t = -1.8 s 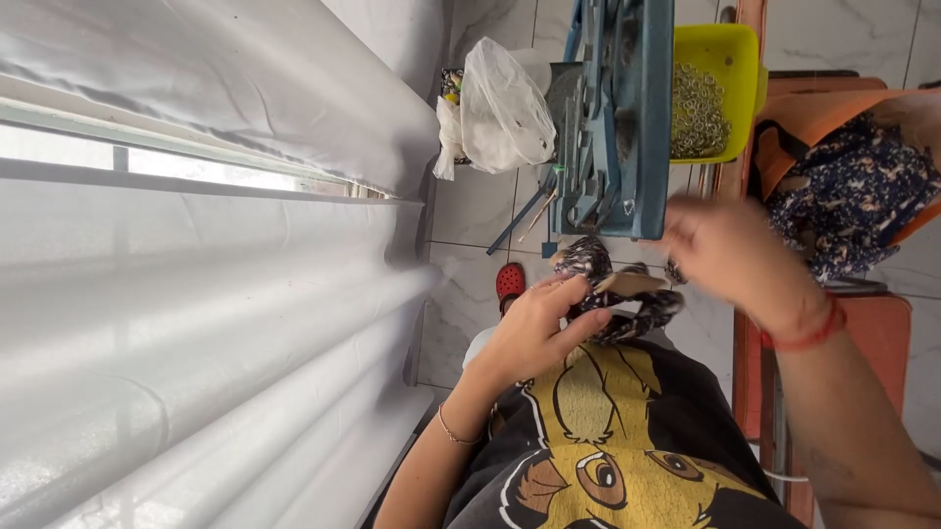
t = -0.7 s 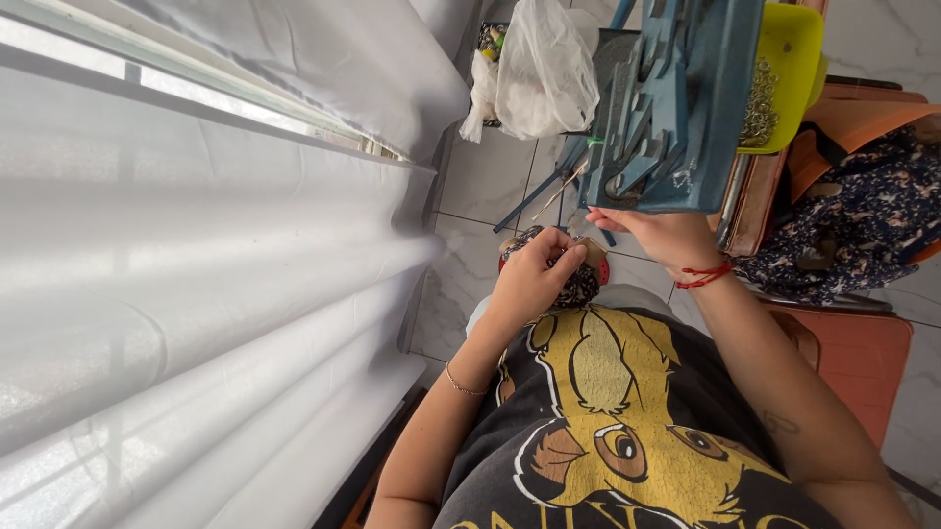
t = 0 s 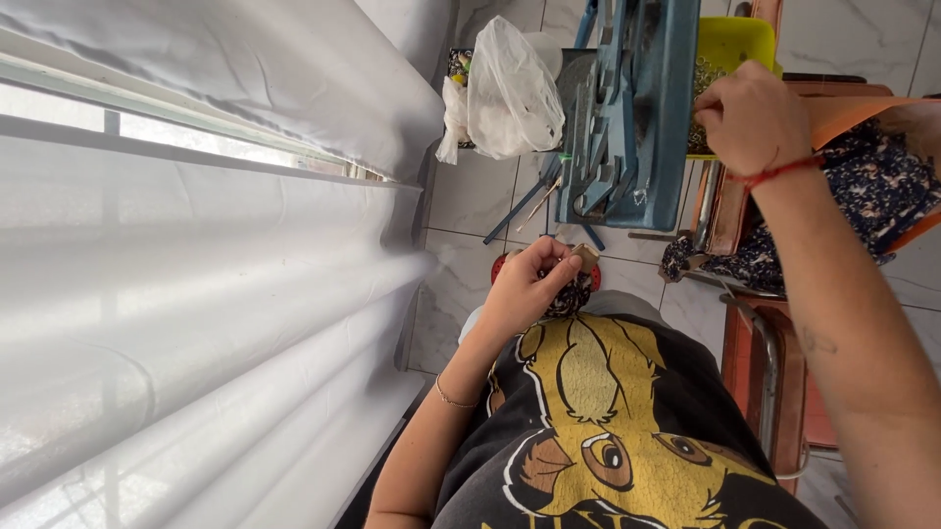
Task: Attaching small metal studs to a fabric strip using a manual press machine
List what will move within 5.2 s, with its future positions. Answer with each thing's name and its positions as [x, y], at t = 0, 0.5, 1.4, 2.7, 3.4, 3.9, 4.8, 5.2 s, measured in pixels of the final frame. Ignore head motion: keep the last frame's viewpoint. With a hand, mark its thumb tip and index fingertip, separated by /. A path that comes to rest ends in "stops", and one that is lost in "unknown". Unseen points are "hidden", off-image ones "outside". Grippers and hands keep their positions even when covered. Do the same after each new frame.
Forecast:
navy floral fabric strip with tan ends: [572, 287] [568, 288] [560, 279] [551, 248] [551, 242] [538, 257] [577, 273] [573, 278]
left hand: [577, 260]/[569, 270] [573, 263]/[567, 271] [561, 251]/[563, 254] [557, 212]/[555, 218] [552, 216]/[549, 217] [531, 236]/[523, 204] [579, 244]/[557, 277] [569, 239]/[549, 270]
right hand: [698, 107]/[698, 113] [705, 105]/[699, 102] [602, 170]/[601, 176] [573, 196]/[581, 171] [592, 202]/[594, 196] [564, 242]/[577, 236] [674, 57]/[678, 76] [677, 36]/[689, 63]

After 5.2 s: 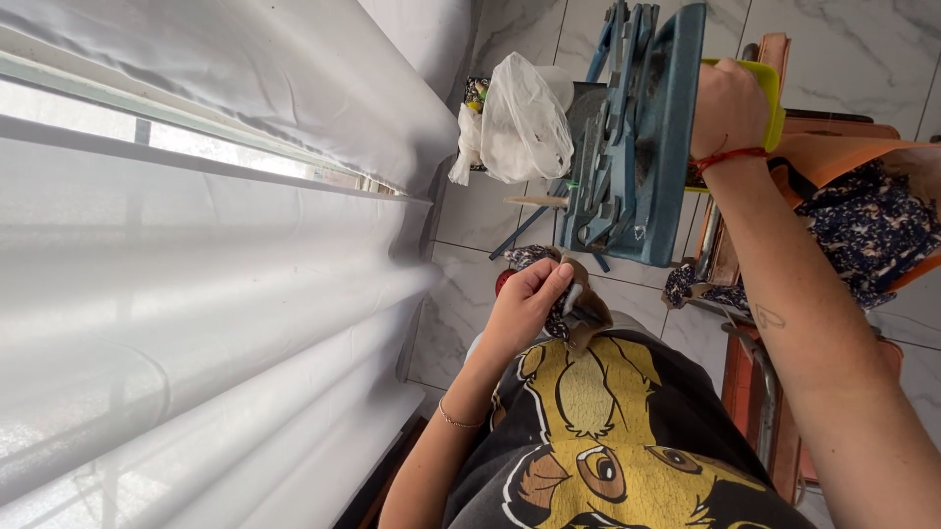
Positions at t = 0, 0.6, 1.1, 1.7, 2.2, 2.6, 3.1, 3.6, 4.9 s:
navy floral fabric strip with tan ends: [572, 304] [570, 304] [565, 309] [571, 311] [567, 313] [566, 312] [576, 318] [579, 313] [568, 273]
left hand: [569, 267]/[550, 295] [571, 272]/[549, 301] [573, 276]/[553, 303] [576, 277]/[571, 300] [572, 277]/[567, 301] [572, 280]/[565, 302] [584, 284]/[554, 307] [574, 294]/[564, 309] [564, 241]/[563, 244]
right hand: [682, 78]/[692, 103] [692, 72]/[702, 94] [679, 73]/[690, 101] [615, 233]/[595, 262] [596, 247]/[594, 250] [601, 253]/[598, 237] [695, 143]/[696, 145] [679, 148]/[692, 164] [576, 225]/[584, 220]

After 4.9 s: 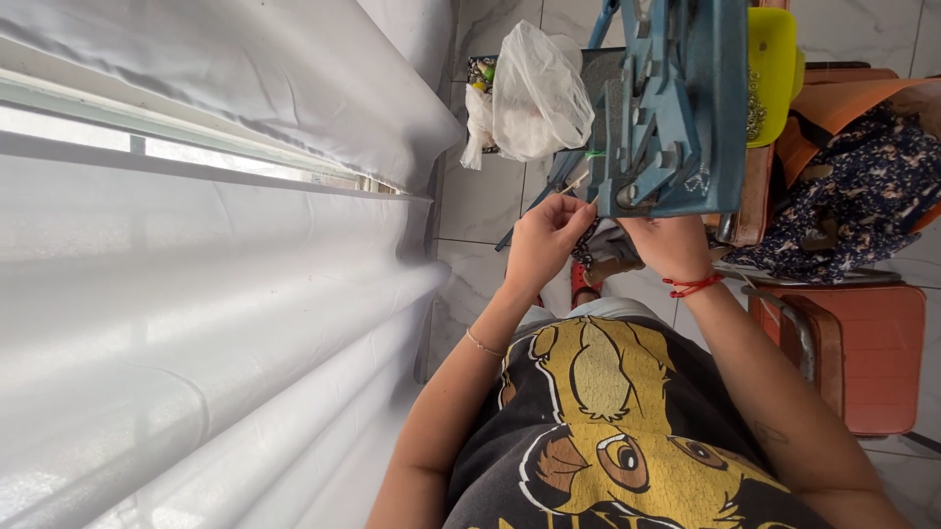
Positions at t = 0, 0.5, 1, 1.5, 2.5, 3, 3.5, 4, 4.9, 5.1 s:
navy floral fabric strip with tan ends: [600, 244] [591, 236] [590, 243] [596, 268] [668, 279] [681, 315] [678, 303] [667, 325] [589, 331] [580, 333]
left hand: [592, 211]/[589, 215] [592, 209]/[589, 213] [588, 207]/[585, 215] [585, 235]/[584, 241] [679, 298]/[682, 292] [674, 308]/[676, 303] [686, 314]/[687, 313] [704, 360]/[666, 303] [663, 287]/[610, 286] [598, 322]/[621, 302]
right hand: [605, 192]/[612, 187] [609, 187]/[614, 175] [613, 180]/[619, 182] [593, 290]/[603, 280] [678, 286]/[677, 277] [690, 298]/[685, 292] [700, 303]/[698, 313] [686, 310]/[682, 317] [564, 447]/[525, 435] [679, 316]/[660, 314]

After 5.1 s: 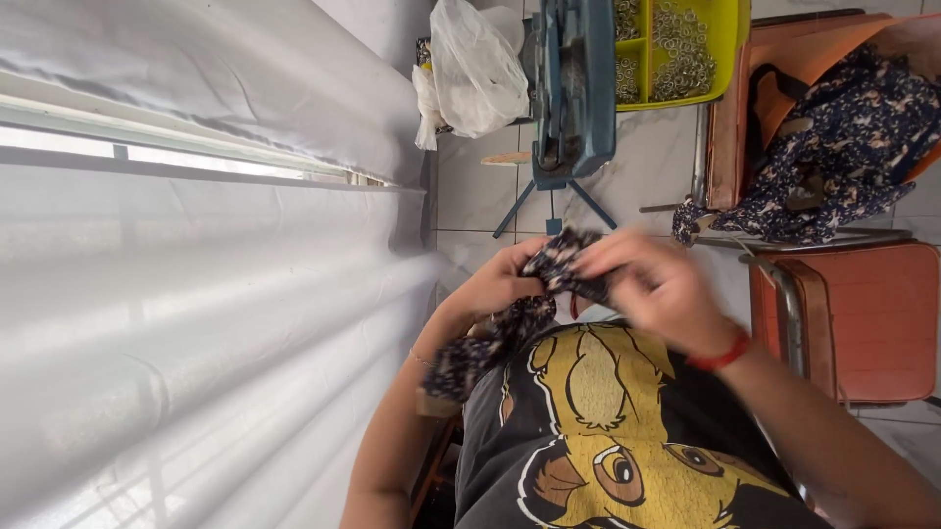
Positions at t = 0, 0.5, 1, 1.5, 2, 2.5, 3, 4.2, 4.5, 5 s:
navy floral fabric strip with tan ends: [522, 301] [597, 240] [553, 253] [550, 243] [563, 236] [555, 246] [580, 228] [548, 227] [546, 229] [553, 227]
left hand: [546, 291]/[565, 269] [558, 303]/[568, 242] [552, 259]/[571, 231] [522, 276]/[539, 267] [534, 257]/[536, 283] [536, 252]/[524, 283] [585, 276]/[561, 268] [582, 263]/[565, 243] [585, 264]/[568, 243] [582, 255]/[563, 239]
right hand: [612, 277]/[589, 275] [609, 253]/[606, 246] [586, 252]/[579, 228] [574, 255]/[579, 252] [564, 286]/[581, 284] [569, 260]/[574, 264] [582, 249]/[581, 246] [575, 178]/[599, 202] [567, 190]/[596, 208] [559, 181]/[594, 208]

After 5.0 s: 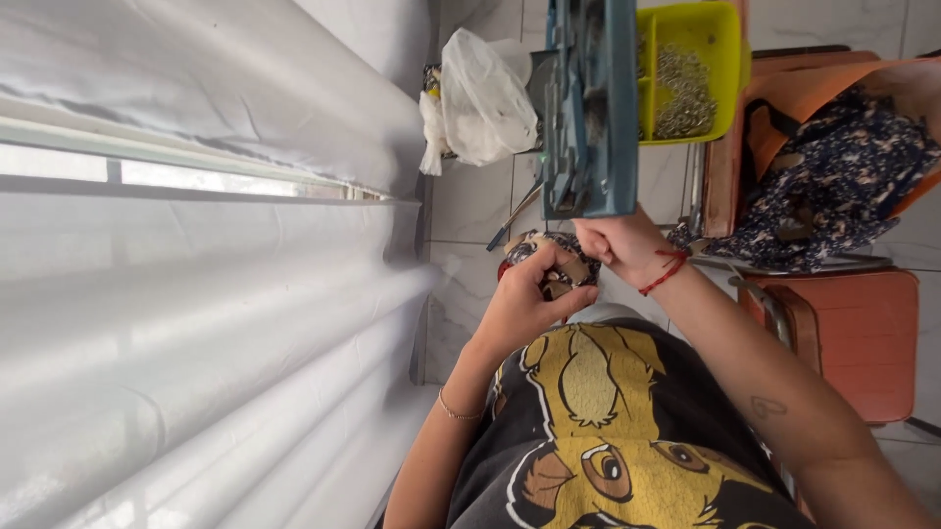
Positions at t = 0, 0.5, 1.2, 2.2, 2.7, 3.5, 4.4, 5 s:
navy floral fabric strip with tan ends: [565, 264] [563, 264] [568, 264] [562, 272] [543, 268] [542, 272] [542, 223] [547, 228]
left hand: [594, 294]/[574, 276] [596, 297]/[577, 286] [597, 299]/[579, 288] [594, 302]/[574, 290] [582, 299]/[567, 279] [553, 313]/[554, 289] [540, 209]/[538, 209] [540, 211]/[536, 215]
right hand: [569, 215]/[603, 244] [669, 94]/[672, 93] [652, 106]/[658, 94] [653, 87]/[659, 77] [607, 161]/[620, 185] [577, 254]/[558, 274] [559, 182]/[567, 185] [554, 189]/[563, 183]

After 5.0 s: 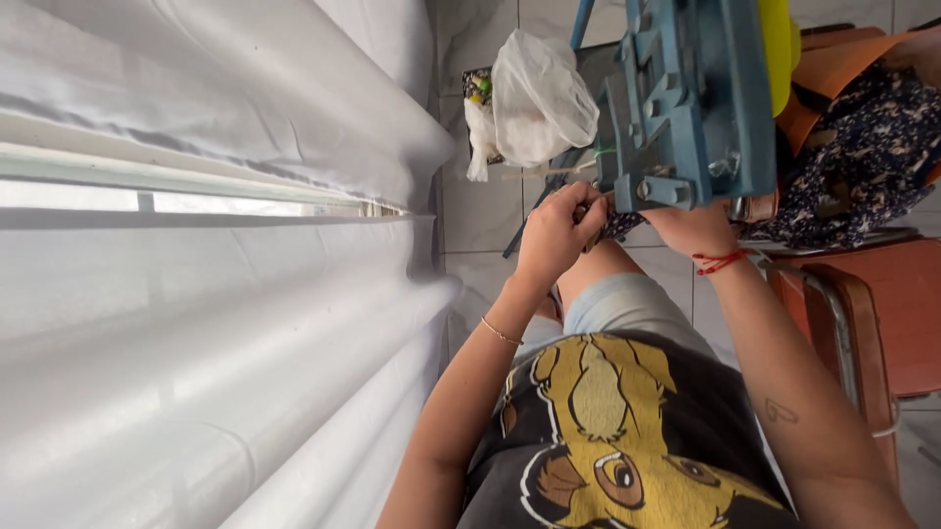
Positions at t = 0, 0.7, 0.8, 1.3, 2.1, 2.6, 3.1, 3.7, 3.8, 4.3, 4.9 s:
navy floral fabric strip with tan ends: [613, 222] [616, 235] [629, 239] [627, 246] [631, 252] [632, 236] [629, 247] [617, 261] [610, 253] [614, 244] [617, 276]
left hand: [604, 206]/[598, 210] [645, 254]/[639, 244] [653, 265]/[644, 257] [647, 270]/[632, 268] [641, 272]/[629, 270] [648, 255]/[632, 272] [645, 259]/[633, 271] [628, 271]/[618, 284] [634, 278]/[622, 275] [624, 268]/[617, 276] [587, 271]/[580, 284]
right hand: [622, 181]/[629, 174] [710, 83]/[720, 111] [679, 95]/[683, 113] [669, 118]/[679, 125] [637, 202]/[627, 168] [701, 37]/[700, 35] [720, 36]/[714, 31] [704, 50]/[720, 57] [677, 103]/[692, 105] [612, 203]/[623, 179] [646, 289]/[651, 272]

